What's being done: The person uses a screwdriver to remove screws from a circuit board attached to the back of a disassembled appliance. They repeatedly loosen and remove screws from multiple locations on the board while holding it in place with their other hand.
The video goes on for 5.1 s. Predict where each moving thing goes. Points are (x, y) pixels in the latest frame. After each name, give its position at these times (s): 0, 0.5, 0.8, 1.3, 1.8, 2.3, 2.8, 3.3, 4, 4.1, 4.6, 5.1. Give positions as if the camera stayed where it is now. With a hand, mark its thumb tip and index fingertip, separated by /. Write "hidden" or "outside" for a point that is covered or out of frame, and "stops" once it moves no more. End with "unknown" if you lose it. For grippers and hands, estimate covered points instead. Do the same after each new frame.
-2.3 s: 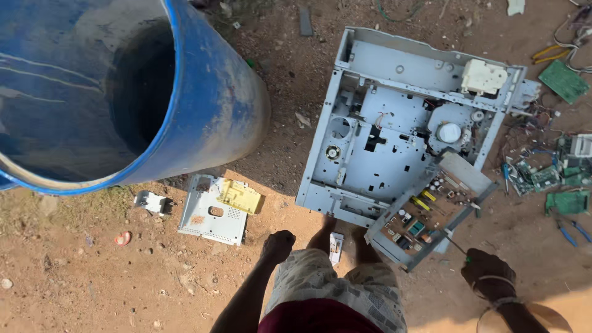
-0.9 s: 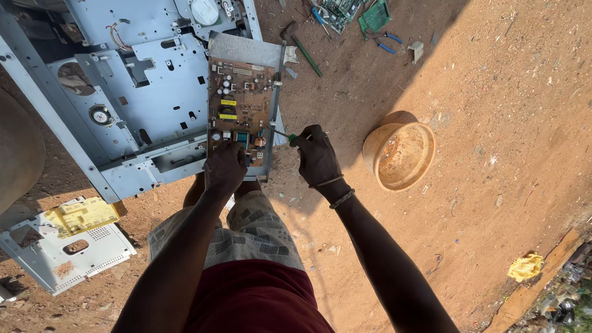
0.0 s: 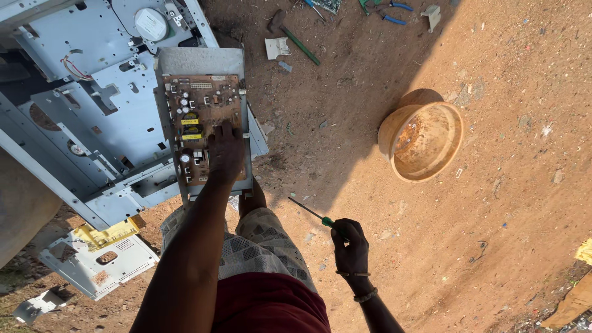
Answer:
green-handled screwdriver: (324, 220) (331, 219) (327, 219) (330, 215) (326, 218) (321, 213) (290, 208) (279, 199) (281, 167) (280, 168) (282, 166) (278, 146)
brown circuit board on metal tray: (204, 122) (205, 122) (205, 120) (207, 119) (218, 118) (218, 118) (209, 116) (188, 99) (187, 101) (185, 102) (185, 100) (184, 107)
left hand: (237, 141)/(233, 133) (243, 139)/(233, 132) (239, 138)/(235, 128) (239, 140)/(235, 131) (238, 112)/(233, 114) (213, 118)/(191, 103) (189, 135)/(180, 150) (186, 140)/(187, 139) (196, 140)/(181, 141) (194, 139)/(180, 139) (194, 141)/(185, 141) (196, 142)/(174, 135)
right hand: (332, 229)/(335, 222) (338, 228)/(341, 221) (336, 228)/(337, 222) (337, 225)/(338, 219) (333, 227)/(334, 222) (328, 221)/(330, 217) (296, 226)/(292, 224) (277, 207)/(285, 195) (277, 171)/(285, 164) (276, 171)/(285, 164) (277, 170)/(286, 163) (279, 141)/(280, 148)

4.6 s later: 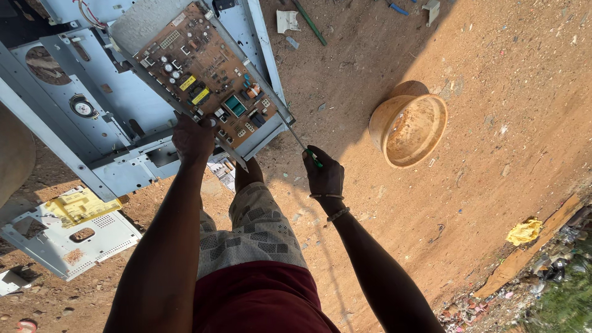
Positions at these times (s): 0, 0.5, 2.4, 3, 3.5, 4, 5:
green-handled screwdriver: (306, 150) (301, 130) (314, 99) (289, 106) (292, 104) (303, 109) (273, 105)
brown circuit board on metal tray: (203, 75) (200, 82) (187, 84) stops
left hand: (210, 120)/(198, 119) (211, 122)/(187, 112) unknown
right hand: (303, 154)/(308, 147) (303, 126)/(303, 132) (310, 104)/(310, 104) (290, 104)/(284, 98) (294, 105)/(296, 100) (301, 114)/(304, 109) (279, 114)/(273, 103)

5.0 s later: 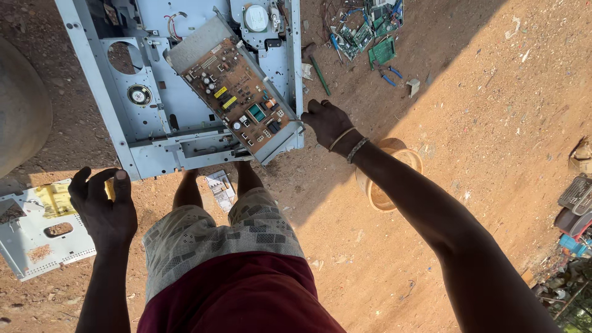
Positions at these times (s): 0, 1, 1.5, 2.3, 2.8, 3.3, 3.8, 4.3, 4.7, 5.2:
green-handled screwdriver: (305, 118) (324, 127) (305, 112) (319, 124) (306, 125) (322, 121) (334, 98) (335, 107) (334, 106) (354, 126)
left hand: (122, 176)/(117, 174) (170, 114)/(150, 112) (153, 102)/(144, 111) (159, 107)/(146, 112) (161, 103)/(150, 108) (159, 104)/(145, 109) (156, 103)/(140, 111) (150, 101)/(131, 108) stops
right hand: (308, 127)/(306, 117) (324, 129)/(323, 129) (317, 123)/(322, 121) (321, 131)/(318, 129) (313, 132)/(315, 129) (360, 100)/(341, 113) (347, 77)/(335, 80) (334, 104)/(346, 85) (331, 112)/(336, 103) (348, 104)/(351, 103)

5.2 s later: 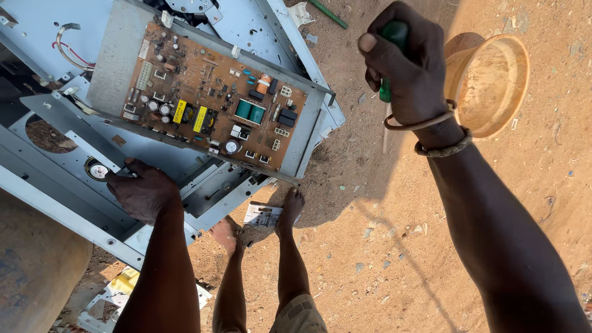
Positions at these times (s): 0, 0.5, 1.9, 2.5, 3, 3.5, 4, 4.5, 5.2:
green-handled screwdriver: (386, 93) (364, 99) (365, 106) (526, 187) (378, 164) (351, 173) (344, 166) (347, 164) (307, 219)
brown circuit board on metal tray: (209, 94) (205, 94) (209, 93) (221, 94) stops
left hand: (127, 160)/(114, 174) (126, 158)/(114, 172) (126, 159)/(112, 173) (117, 163)/(95, 176) (135, 157)/(115, 173) (135, 153)/(116, 169) (132, 155)/(111, 168) (132, 154)/(110, 169) (141, 155)/(118, 172)
right hand: (361, 57)/(366, 53) (306, 97)/(308, 95) (304, 104)/(302, 92) (469, 132)/(485, 126) (482, 152)/(403, 148) (443, 165)/(378, 165) (431, 152)/(370, 155) (429, 152)/(362, 155) (284, 214)/(296, 213)

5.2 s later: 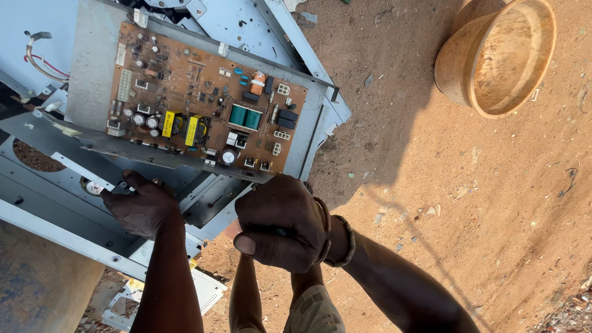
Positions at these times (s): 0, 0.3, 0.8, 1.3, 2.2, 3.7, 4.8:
green-handled screwdriver: (278, 231) (303, 233) (286, 210) (274, 195) (306, 178) (257, 172) (257, 168)
brown circuit board on metal tray: (196, 102) (196, 102) (196, 102) (257, 105) (99, 151) (138, 201) (139, 201)
left hand: (124, 168)/(104, 187) (124, 169)/(105, 186) (115, 166)/(96, 184) (217, 89)/(188, 76) (94, 243)/(124, 248) (76, 267)/(70, 274) (80, 271)/(72, 273)
right hand: (250, 229)/(269, 225) (270, 218)/(272, 216) (298, 174)/(294, 182) (290, 160)/(288, 170) (340, 172)/(326, 158) (255, 174)/(262, 173) (255, 175)/(264, 175)

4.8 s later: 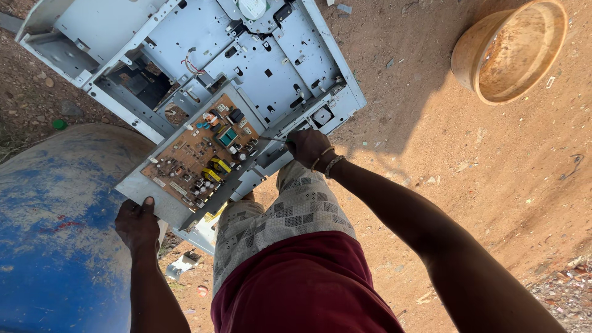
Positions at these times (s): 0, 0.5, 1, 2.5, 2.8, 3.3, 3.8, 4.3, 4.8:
green-handled screwdriver: (288, 142) (287, 143) (287, 143) (289, 138) (282, 142) (283, 137) (276, 127) (285, 125) (278, 127)
left hand: (151, 201)/(145, 202) (150, 201)/(147, 205) (148, 201)/(145, 203) (147, 200)/(143, 203) (148, 200)/(138, 192) (149, 195)/(140, 192) (153, 190)/(144, 189) (155, 192)/(147, 189) (152, 190)/(144, 185)
right hand: (286, 147)/(292, 148) (285, 145)/(292, 147) (284, 146)/(291, 147) (288, 141)/(293, 141) (282, 142)/(287, 149) (285, 143)/(297, 143) (286, 132)/(290, 130) (282, 125)/(292, 127) (285, 130)/(292, 128)

